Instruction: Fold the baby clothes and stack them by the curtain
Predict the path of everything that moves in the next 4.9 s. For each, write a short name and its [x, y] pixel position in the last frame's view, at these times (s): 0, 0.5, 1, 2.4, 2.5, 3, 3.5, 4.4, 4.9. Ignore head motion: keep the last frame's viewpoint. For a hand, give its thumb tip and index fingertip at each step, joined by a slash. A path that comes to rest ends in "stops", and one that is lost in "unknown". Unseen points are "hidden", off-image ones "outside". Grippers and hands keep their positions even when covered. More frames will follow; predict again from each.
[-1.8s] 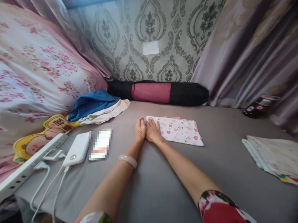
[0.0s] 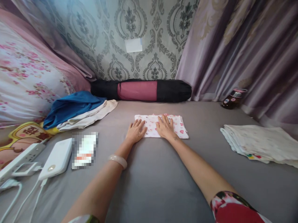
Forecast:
white and pink printed baby garment: [160, 126] [160, 126] [160, 126] [161, 126] [160, 127] [160, 127] [160, 124] [164, 132] [162, 134]
left hand: [146, 128]/[145, 121] [146, 128]/[145, 122] [146, 128]/[145, 122] [148, 118]/[148, 116] stops

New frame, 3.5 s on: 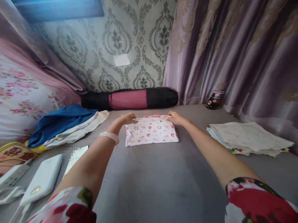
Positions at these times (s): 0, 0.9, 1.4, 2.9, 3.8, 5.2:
white and pink printed baby garment: [151, 130] [154, 138] stops
right hand: [168, 119]/[167, 117] [182, 140]/[173, 138] [183, 147]/[173, 146] [156, 136]/[155, 129] [158, 136]/[159, 130] [155, 132]/[160, 127]

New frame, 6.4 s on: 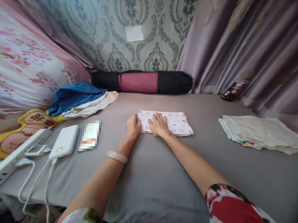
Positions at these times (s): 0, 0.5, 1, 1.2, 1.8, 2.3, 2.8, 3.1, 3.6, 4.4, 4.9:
left hand: [137, 119]/[139, 117] [135, 120]/[137, 116] [135, 117]/[137, 115] [133, 115]/[135, 115] [139, 117]/[141, 115] [146, 120]/[148, 118] [147, 121]/[148, 118] [148, 122]/[148, 118] [148, 122]/[148, 118] [140, 118]/[137, 118] [142, 121]/[137, 120]
right hand: [150, 119]/[153, 115] [142, 117]/[146, 113] [140, 117]/[143, 113] [137, 117]/[138, 113] [146, 114]/[145, 110] [150, 117]/[150, 113] [158, 118]/[160, 114] [158, 119]/[159, 114] [168, 119]/[169, 115] [188, 120]/[187, 121] [184, 123]/[185, 123]

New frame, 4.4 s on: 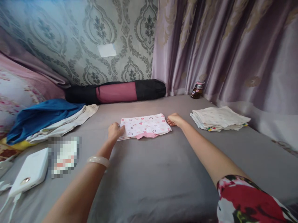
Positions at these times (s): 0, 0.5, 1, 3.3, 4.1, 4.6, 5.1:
white and pink printed baby garment: [144, 126] [143, 126] [154, 121] [220, 112] stops
left hand: [123, 126]/[120, 126] [125, 128]/[119, 129] [136, 114]/[132, 116] [207, 123]/[203, 118] [163, 120]/[162, 115] [150, 119]/[148, 116] [150, 119]/[148, 117]
right hand: [167, 119]/[166, 120] [163, 122]/[163, 122] [169, 118]/[173, 119] [233, 112]/[239, 110] [232, 109]/[233, 110] [225, 109]/[227, 108] [218, 107]/[219, 108]

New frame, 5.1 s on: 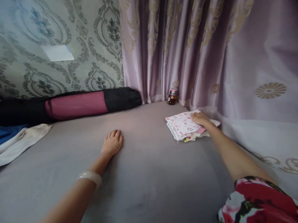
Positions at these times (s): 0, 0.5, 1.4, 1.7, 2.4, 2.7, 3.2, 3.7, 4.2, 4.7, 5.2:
blue Pepsi baby T-shirt: [9, 133] [9, 133] [9, 133] [9, 133] [9, 133] outside [27, 126] [110, 129] [113, 131] [114, 131] [123, 137]
left hand: [122, 136]/[121, 131] [121, 135]/[121, 131] [108, 137]/[110, 137] [35, 148]/[43, 145] outside outside [17, 100]/[26, 103] [106, 112]/[111, 111] [111, 142]/[116, 129] [120, 136]/[122, 131] [119, 131]/[123, 132]
right hand: [190, 114]/[191, 114] [169, 126]/[170, 121] [123, 140]/[124, 134] [123, 140]/[124, 134] [123, 139]/[125, 132] [123, 139]/[124, 133] [123, 140]/[123, 133] [120, 137]/[126, 123] [129, 134]/[127, 125] [136, 128]/[130, 123] [130, 136]/[127, 136]

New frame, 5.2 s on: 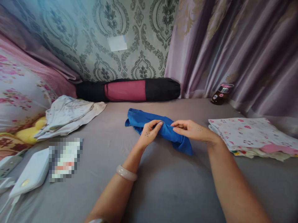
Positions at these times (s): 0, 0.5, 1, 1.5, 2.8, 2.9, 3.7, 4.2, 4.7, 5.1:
blue Pepsi baby T-shirt: [161, 129] [166, 127] [166, 126] [167, 125] [161, 132] [159, 133] [144, 109] [152, 95] [152, 95] [150, 93]
left hand: [163, 123]/[164, 124] [142, 119]/[145, 118] [149, 129]/[152, 121] [153, 126]/[153, 123] [134, 116]/[135, 115] [130, 117]/[132, 115] [98, 51]/[104, 51] [117, 52]/[119, 52] [119, 56]/[125, 58] [111, 53]/[116, 52]
right hand: [173, 131]/[168, 130] [180, 115]/[179, 118] [179, 112]/[179, 116] [179, 113]/[180, 116] [183, 116]/[180, 116] [183, 117]/[180, 117] [198, 51]/[191, 55] [193, 46]/[188, 50] [188, 55]/[182, 57] [196, 48]/[190, 46]

